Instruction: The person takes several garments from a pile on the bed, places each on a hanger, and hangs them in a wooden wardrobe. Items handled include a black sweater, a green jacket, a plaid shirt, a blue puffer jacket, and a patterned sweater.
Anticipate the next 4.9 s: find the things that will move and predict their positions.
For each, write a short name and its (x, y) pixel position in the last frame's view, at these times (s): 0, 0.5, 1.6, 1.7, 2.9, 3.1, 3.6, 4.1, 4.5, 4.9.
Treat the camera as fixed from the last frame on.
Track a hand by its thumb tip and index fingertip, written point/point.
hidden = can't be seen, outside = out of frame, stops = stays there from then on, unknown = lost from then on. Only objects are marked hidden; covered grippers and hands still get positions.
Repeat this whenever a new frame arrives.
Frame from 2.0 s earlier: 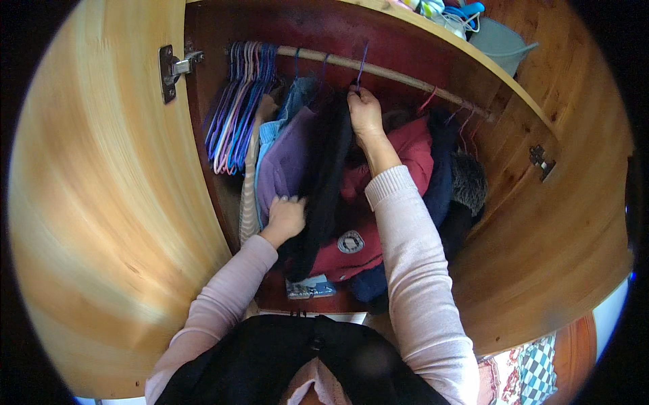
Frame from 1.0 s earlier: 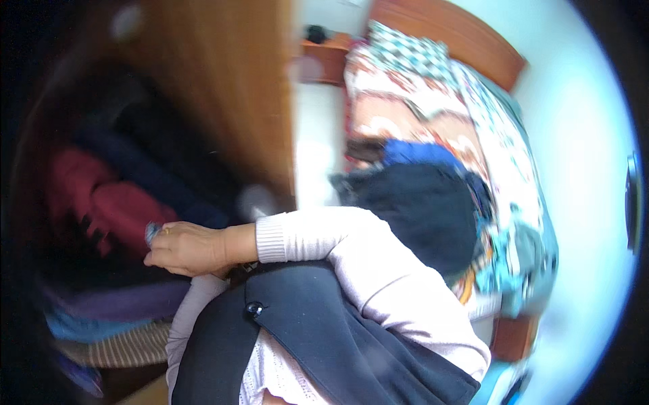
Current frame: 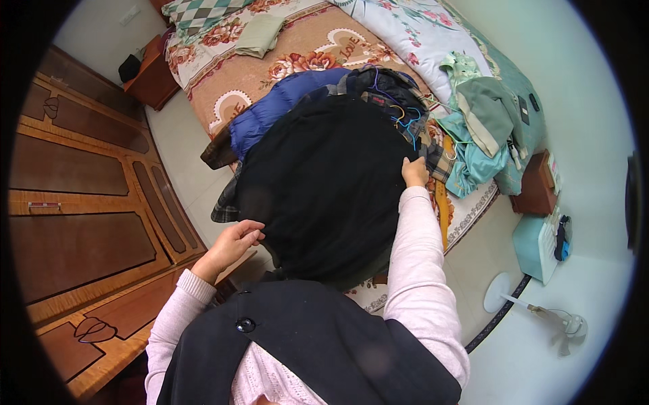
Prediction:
black sweater: (324, 187) (324, 187) (240, 283) (239, 289) (276, 259) (249, 259) (246, 287) (237, 285) (234, 270) (240, 267)
blue hanger: (413, 127) (413, 127) (210, 191) (198, 203) (229, 249) (200, 222) (235, 229) (274, 225) (279, 223) (268, 234)
left hand: (258, 233)/(263, 227) (259, 226)/(264, 223) (184, 269)/(174, 239) (179, 267)/(187, 254) (200, 276)/(202, 273) (177, 256)/(190, 260) (221, 271)/(217, 268) (193, 267)/(190, 253) (177, 246)/(173, 237) (191, 246)/(190, 237)
right hand: (406, 158)/(421, 160) (406, 157)/(417, 157) (221, 271)/(225, 249) (201, 282)/(211, 255) (312, 192)/(299, 186) (291, 222)/(276, 208) (243, 261)/(221, 261) (266, 275)/(257, 259) (280, 278)/(269, 263) (275, 275)/(267, 262)

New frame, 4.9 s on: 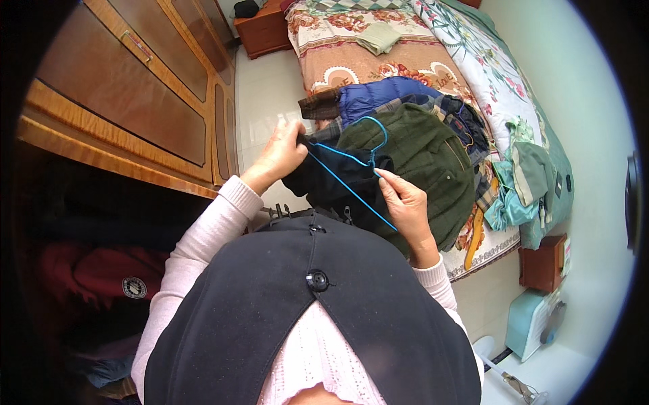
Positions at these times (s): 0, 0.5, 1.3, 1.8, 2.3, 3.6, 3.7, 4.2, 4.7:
black sweater: (330, 180) (327, 185) (311, 176) (307, 185) (306, 179) (309, 177) (322, 178) (342, 168) (326, 143)
blue hanger: (360, 170) (337, 170) (366, 166) (322, 164) (325, 130) (309, 130) (313, 135) (315, 136) (291, 91)
left hand: (296, 140)/(299, 133) (317, 139)/(315, 135) (299, 126)/(299, 124) (318, 141)/(321, 141) (319, 125)/(314, 122) (304, 126)/(307, 133) (304, 133)/(304, 139) (303, 138)/(301, 141) (290, 89)/(287, 91)
right hand: (381, 183)/(379, 170) (353, 180)/(349, 167) (386, 172)/(387, 167) (331, 168)/(333, 165) (334, 128)/(342, 122) (367, 152)/(364, 147) (384, 147)/(382, 142) (428, 141)/(429, 132) (371, 105)/(368, 86)

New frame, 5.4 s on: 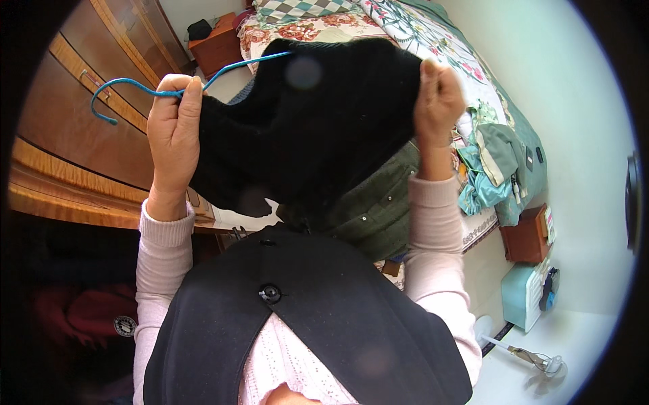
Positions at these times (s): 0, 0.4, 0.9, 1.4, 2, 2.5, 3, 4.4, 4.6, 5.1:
black garment on a purple hanger: (106, 365) (106, 365) (106, 365) (106, 365) (106, 365) (106, 365) (106, 365) (108, 381) (124, 379) (123, 389)
black sweater: (309, 132) (326, 155) (318, 163) (331, 151) (333, 153) (289, 194) (127, 371) (124, 402) (107, 401) (114, 372)
blue hanger: (208, 84) (259, 107) (317, 106) (400, 88) (375, 92) (271, 143) (69, 286) (87, 379) hidden hidden
left hand: (197, 84)/(203, 89) (249, 105)/(251, 109) (275, 119)/(271, 112) (256, 125)/(256, 124) (273, 118)/(268, 105) (213, 219)/(210, 211) (101, 363)/(95, 362) (106, 394)/(93, 393) outside/(99, 402) (110, 397)/(97, 399)
right hand: (426, 64)/(426, 73) (403, 94)/(417, 77) (363, 120)/(372, 114) (425, 113)/(429, 115) (406, 112)/(411, 111) (346, 124)/(364, 113) (172, 256)/(164, 244) (100, 355)/(107, 356) (76, 371)/(82, 370) unknown

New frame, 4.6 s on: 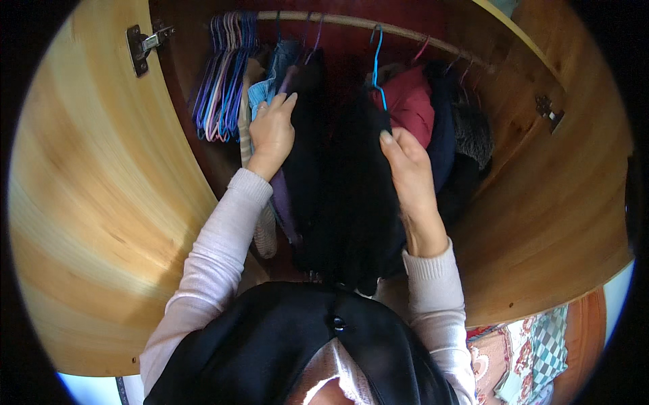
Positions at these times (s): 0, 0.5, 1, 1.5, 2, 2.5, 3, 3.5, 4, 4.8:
black sweater: (360, 192) (322, 158) (359, 119) hidden hidden hidden hidden hidden hidden hidden
blue hanger: (376, 86) (339, 50) hidden hidden hidden hidden hidden hidden hidden hidden
left hand: (278, 118)/(293, 94) (297, 125)/(300, 97) (347, 160)/(356, 137) (444, 369)/(450, 379) (444, 395)/(445, 403) outside/(463, 401) (434, 397)/outside (437, 398)/(439, 399) (447, 398)/(446, 397) (433, 401)/(435, 398)
right hand: (379, 134)/(377, 148) (327, 75)/(330, 84) (329, 175)/(334, 172) (414, 358)/(416, 355) outside outside outside outside outside outside

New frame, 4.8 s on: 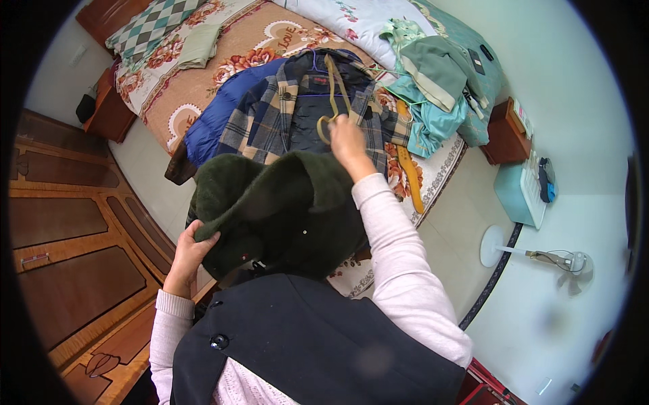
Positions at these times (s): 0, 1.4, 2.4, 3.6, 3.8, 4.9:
dark green jacket: (284, 213) (297, 192) (283, 183) (224, 384) outside outside
yellow hanger: (339, 106) (331, 130) (331, 130) (331, 130) (331, 130) hidden
light green hanger with metal hook: hidden (408, 114) (360, 132) (255, 164) (195, 239) outside
left hand: (217, 234)/(213, 235) (292, 183)/(298, 176) (236, 193)/(230, 182) outside outside outside
right hand: (328, 129)/(337, 128) (406, 130)/(406, 131) (350, 158)/(359, 143) (268, 113)/(266, 118) (228, 203)/(229, 210) outside

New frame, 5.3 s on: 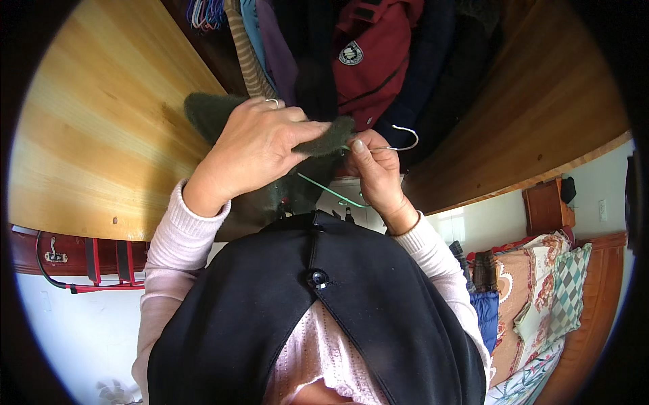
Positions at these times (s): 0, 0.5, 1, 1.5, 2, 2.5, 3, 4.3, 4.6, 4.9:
dark green jacket: (289, 162) (280, 165) (290, 170) (320, 158) (321, 146) (313, 123) (312, 146) (354, 165) (362, 173) (351, 168)
light green hanger with metal hook: (340, 172) (325, 145) (303, 146) (311, 129) (310, 109) (265, 94) (311, 122) (421, 175) (438, 180) (436, 180)
left hand: (303, 150)/(320, 129) (260, 127)/(274, 100) (239, 137)/(251, 109) (258, 131)/(263, 107) (266, 114)/(265, 92) (223, 106)/(216, 89) (259, 132)/(266, 107) (283, 87)/(297, 80) (287, 91)/(293, 106) (268, 75)/(266, 89)
right hand: (355, 144)/(343, 150) (350, 196)/(353, 174) (384, 156)/(385, 155) (416, 100)/(412, 100) (396, 107)/(403, 109) (393, 125)/(411, 90) (376, 120)/(383, 116) (442, 203)/(437, 181) (475, 189)/(459, 189) (482, 196)/(465, 192)

